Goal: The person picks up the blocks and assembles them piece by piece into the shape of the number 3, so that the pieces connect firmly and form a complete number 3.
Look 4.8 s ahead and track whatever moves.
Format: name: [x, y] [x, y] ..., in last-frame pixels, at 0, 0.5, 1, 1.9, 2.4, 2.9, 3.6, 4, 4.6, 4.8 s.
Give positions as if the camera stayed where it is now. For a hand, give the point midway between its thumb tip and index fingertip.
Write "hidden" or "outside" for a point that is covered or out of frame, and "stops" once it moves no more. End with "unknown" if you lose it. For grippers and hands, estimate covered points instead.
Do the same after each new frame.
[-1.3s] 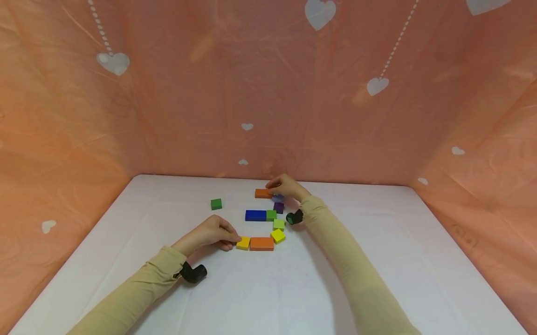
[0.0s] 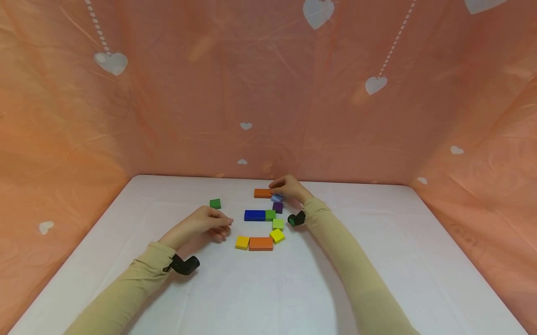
dark green square block: [215, 204] [215, 204] [215, 204] [216, 203] [216, 202] [227, 194] [242, 192] [246, 193] stops
left hand: [228, 225] [208, 193] [205, 193] [211, 204] [211, 202] [222, 194] [238, 193] [241, 193] stops

